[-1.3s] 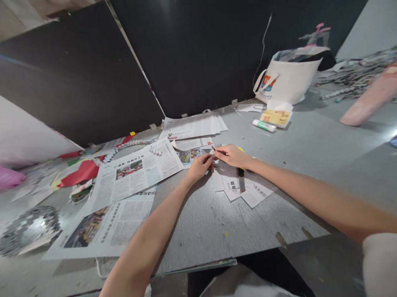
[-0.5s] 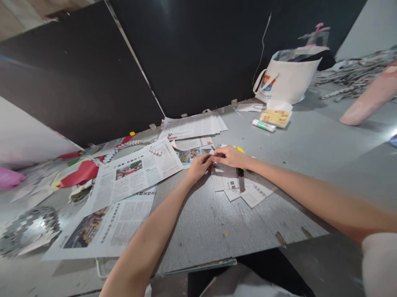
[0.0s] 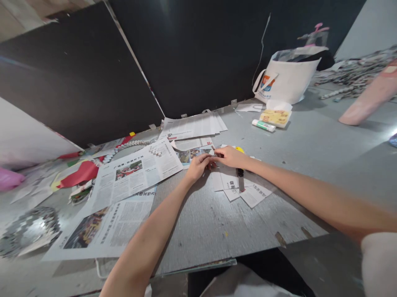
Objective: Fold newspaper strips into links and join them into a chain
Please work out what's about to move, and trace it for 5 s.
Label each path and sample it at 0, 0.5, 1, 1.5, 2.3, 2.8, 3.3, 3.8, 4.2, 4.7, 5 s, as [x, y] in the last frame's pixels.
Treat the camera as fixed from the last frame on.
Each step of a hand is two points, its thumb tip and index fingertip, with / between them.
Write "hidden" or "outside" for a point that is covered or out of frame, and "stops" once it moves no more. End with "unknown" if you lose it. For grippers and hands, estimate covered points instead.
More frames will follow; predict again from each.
left hand: [213, 158]/[215, 162] [211, 154]/[211, 161] [211, 153]/[210, 163] [212, 154]/[211, 163] [212, 155]/[211, 163] [212, 154]/[209, 164] [209, 151]/[209, 162] [212, 155]/[211, 166] stops

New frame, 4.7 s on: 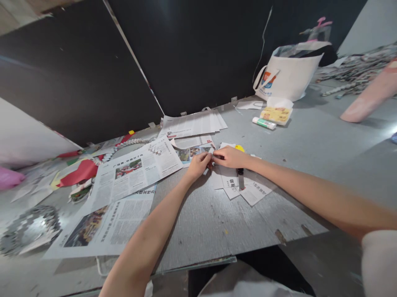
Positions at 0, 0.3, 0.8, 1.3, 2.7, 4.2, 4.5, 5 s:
small folded newspaper link: [212, 152] [212, 152] [212, 153] [212, 153] [217, 142] [230, 134] [228, 137] [227, 138]
left hand: [212, 153]/[210, 164] [212, 153]/[210, 164] [211, 153]/[210, 163] [213, 153]/[211, 163] [217, 163]/[218, 165] [217, 164]/[222, 164] [213, 162]/[219, 158] [203, 159]/[206, 154]
right hand: [212, 160]/[222, 161] [212, 159]/[222, 161] [213, 158]/[223, 160] [212, 159]/[221, 163] [216, 139]/[219, 147] [229, 132]/[232, 140] [227, 136]/[231, 143] [225, 138]/[231, 144]

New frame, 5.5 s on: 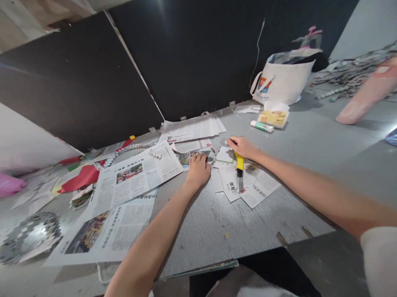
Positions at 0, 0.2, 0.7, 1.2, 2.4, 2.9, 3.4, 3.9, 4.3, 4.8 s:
small folded newspaper link: [226, 142] [225, 143] [226, 143] [226, 143] [227, 141] [247, 136] [242, 139] [243, 137] [225, 133] [202, 143]
short zigzag newspaper chain: [155, 154] [155, 154] [155, 154] [155, 154] [155, 154] [155, 154] [155, 154] [160, 149] [204, 156] [200, 155]
left hand: [207, 164]/[210, 157] [202, 160]/[201, 151] [197, 159]/[192, 153] [210, 174]/[209, 164] [217, 163]/[219, 157] [176, 179]/[179, 159] [173, 165]/[172, 163] [167, 150]/[157, 145] [206, 149]/[209, 151] [200, 148]/[204, 151]
right hand: [225, 142]/[231, 148] [225, 142]/[231, 147] [225, 142]/[231, 148] [225, 143]/[229, 149] [226, 140]/[230, 146] [248, 131]/[249, 141] [243, 136]/[245, 145] [244, 133]/[244, 141] [235, 133]/[227, 133] [204, 146]/[200, 144]

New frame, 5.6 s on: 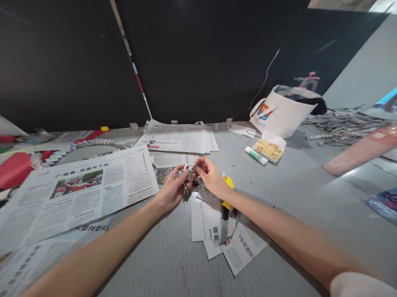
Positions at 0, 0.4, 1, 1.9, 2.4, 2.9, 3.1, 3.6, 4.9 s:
short zigzag newspaper chain: [186, 177] [179, 181] [178, 179] [187, 178] [188, 178] [188, 178] [187, 179] [189, 182] [191, 183]
left hand: [190, 171]/[186, 168] [183, 169]/[186, 175] [185, 169]/[185, 163] [187, 169]/[185, 181] [192, 176]/[191, 166] [191, 176]/[189, 166] [191, 176]/[189, 166] [191, 174]/[189, 168] [192, 176]/[191, 168]
right hand: [193, 166]/[196, 166] [192, 168]/[193, 170] [191, 170]/[193, 173] [194, 167]/[195, 168] [196, 165]/[197, 171] [195, 166]/[196, 171] [194, 167]/[196, 172] [193, 168]/[196, 175] [193, 172]/[195, 171]

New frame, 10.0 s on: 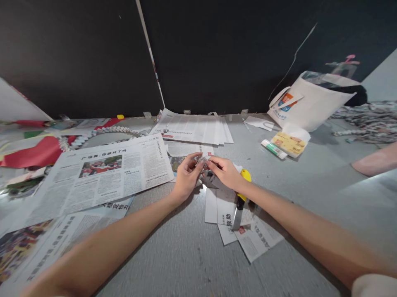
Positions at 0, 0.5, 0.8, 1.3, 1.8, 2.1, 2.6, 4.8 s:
short zigzag newspaper chain: [203, 172] [205, 175] [205, 175] [204, 176] [204, 174] [204, 175] [204, 175] [219, 199]
left hand: [205, 162]/[202, 155] [210, 165]/[206, 157] [210, 166]/[203, 158] [209, 166]/[199, 169] [206, 163]/[201, 162] [205, 164]/[197, 170] [206, 164]/[197, 169] outside
right hand: [206, 162]/[212, 171] [207, 163]/[213, 174] [207, 165]/[216, 175] [210, 165]/[216, 175] [209, 164]/[215, 174] [209, 165]/[219, 174] [209, 165]/[217, 176] [321, 126]/[319, 126]

